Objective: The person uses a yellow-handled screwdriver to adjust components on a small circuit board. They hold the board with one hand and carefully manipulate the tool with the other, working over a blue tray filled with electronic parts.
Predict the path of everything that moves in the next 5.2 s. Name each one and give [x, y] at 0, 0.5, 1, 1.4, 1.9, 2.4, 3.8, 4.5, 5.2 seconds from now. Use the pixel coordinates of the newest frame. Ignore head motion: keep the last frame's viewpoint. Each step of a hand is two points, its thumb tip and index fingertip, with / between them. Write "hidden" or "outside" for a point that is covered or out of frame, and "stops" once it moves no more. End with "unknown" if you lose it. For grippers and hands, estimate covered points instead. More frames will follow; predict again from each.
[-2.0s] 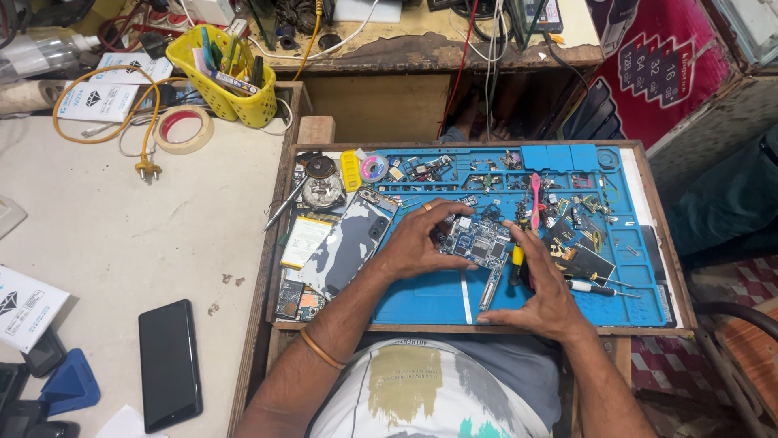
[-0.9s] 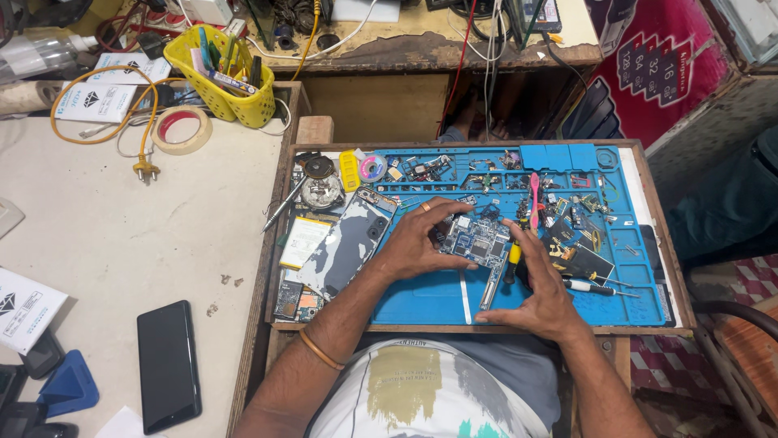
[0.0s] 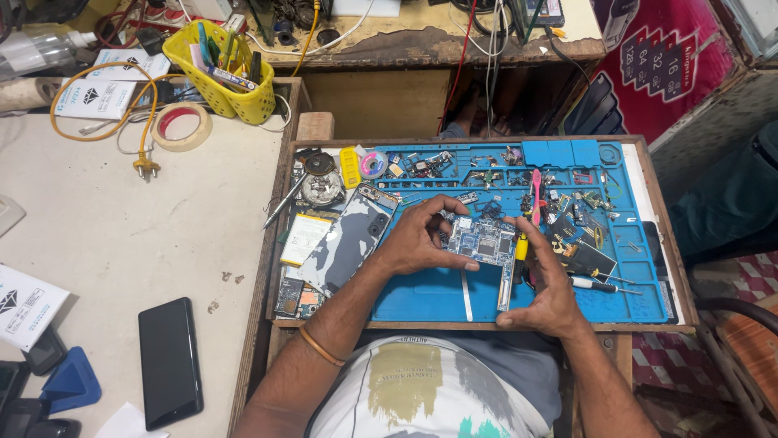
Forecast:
blue L-shaped circuit board: [484, 242] [484, 241] [486, 241] [483, 248] [482, 234] [474, 220] [480, 253] stops
yellow-handled screwdriver: [521, 249] [522, 251] [523, 250] [521, 253] [524, 253] [519, 252] [498, 262] stops
left hand: [471, 270]/[464, 217] [472, 269]/[463, 215] [471, 270]/[465, 217] [470, 274]/[465, 220] [468, 250]/[465, 212] [457, 228]/[455, 209] [472, 257]/[481, 244] [465, 236]/[477, 223] [467, 241]/[476, 220]
right hand: [496, 326]/[520, 221] [497, 323]/[521, 221] [492, 321]/[519, 221] [488, 325]/[520, 221] [502, 274]/[518, 227] [509, 262]/[511, 231] [509, 281]/[485, 247] [499, 284]/[490, 242] [490, 286]/[491, 242]

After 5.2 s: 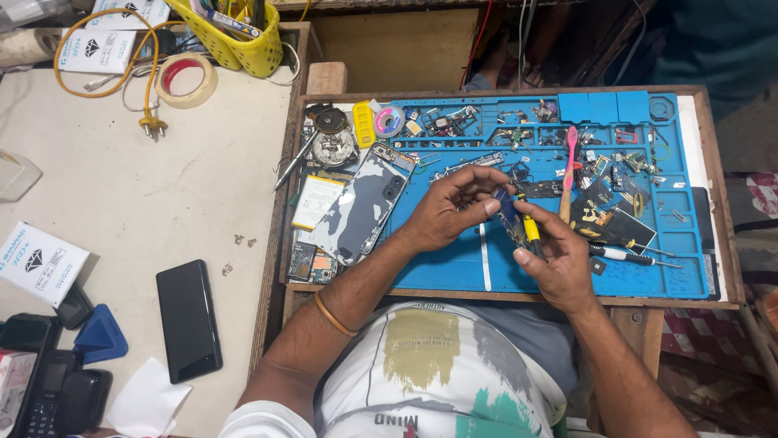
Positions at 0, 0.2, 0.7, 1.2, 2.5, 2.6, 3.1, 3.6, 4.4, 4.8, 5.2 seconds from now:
left hand: [495, 205]/[506, 181] [496, 208]/[505, 187] [500, 220]/[500, 187] [502, 218]/[500, 182] [506, 224]/[509, 198] [504, 220]/[508, 194] [499, 213]/[503, 189] [502, 218]/[503, 192] stops

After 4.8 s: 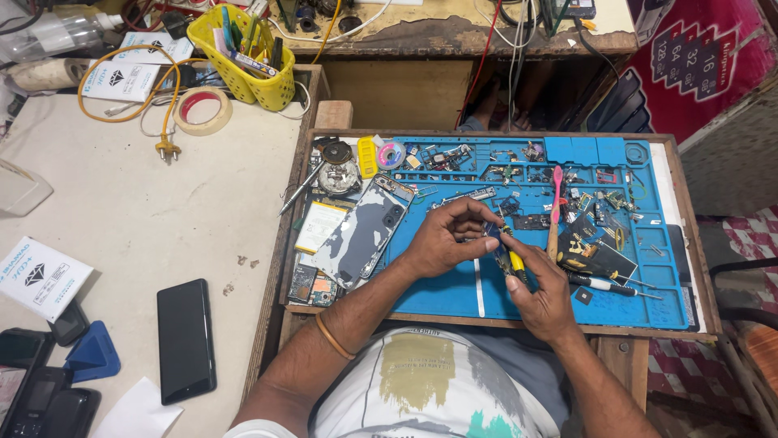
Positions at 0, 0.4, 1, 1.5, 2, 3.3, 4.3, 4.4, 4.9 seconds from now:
blue L-shaped circuit board: [500, 246] [502, 246] [498, 248] [501, 245] [499, 245] [501, 242] [487, 234] [486, 235] [493, 232]
yellow-handled screwdriver: [517, 262] [520, 261] [517, 261] [520, 261] [519, 261] [517, 259] [526, 253] stops
left hand: [493, 246]/[494, 222] [493, 249]/[495, 222] [493, 253]/[496, 223] [496, 249]/[496, 222] [494, 242]/[493, 220] [493, 238]/[497, 213] [508, 253]/[493, 227] [506, 251]/[491, 231] [488, 215]/[483, 216]
right hand: [507, 278]/[507, 237] [511, 279]/[509, 238] [507, 282]/[509, 238] [505, 280]/[511, 235] [502, 279]/[510, 235] [502, 277]/[509, 233] [535, 263]/[508, 239] [537, 262]/[507, 241] [510, 260]/[512, 246]

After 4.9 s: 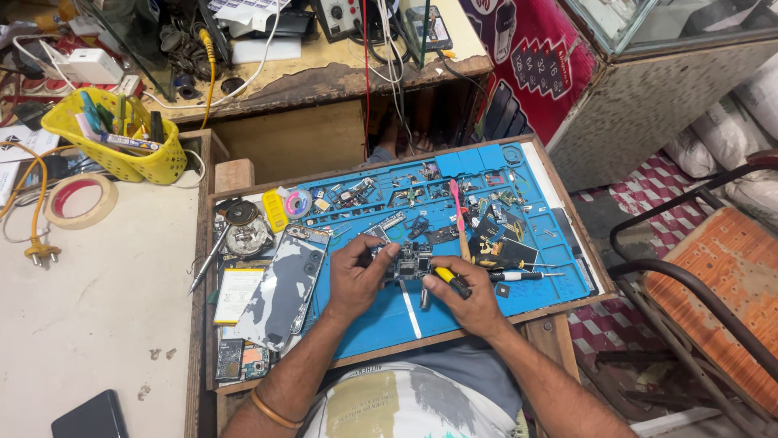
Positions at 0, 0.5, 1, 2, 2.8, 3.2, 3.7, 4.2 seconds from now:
blue L-shaped circuit board: [406, 263] [421, 254] stops
yellow-handled screwdriver: [446, 275] [464, 264] stops
left hand: [396, 249]/[393, 251] [422, 277]/[404, 227] [428, 289]/[405, 234] stops
right hand: [428, 285]/[428, 271] [448, 265]/[441, 259] [457, 259]/[449, 254] stops

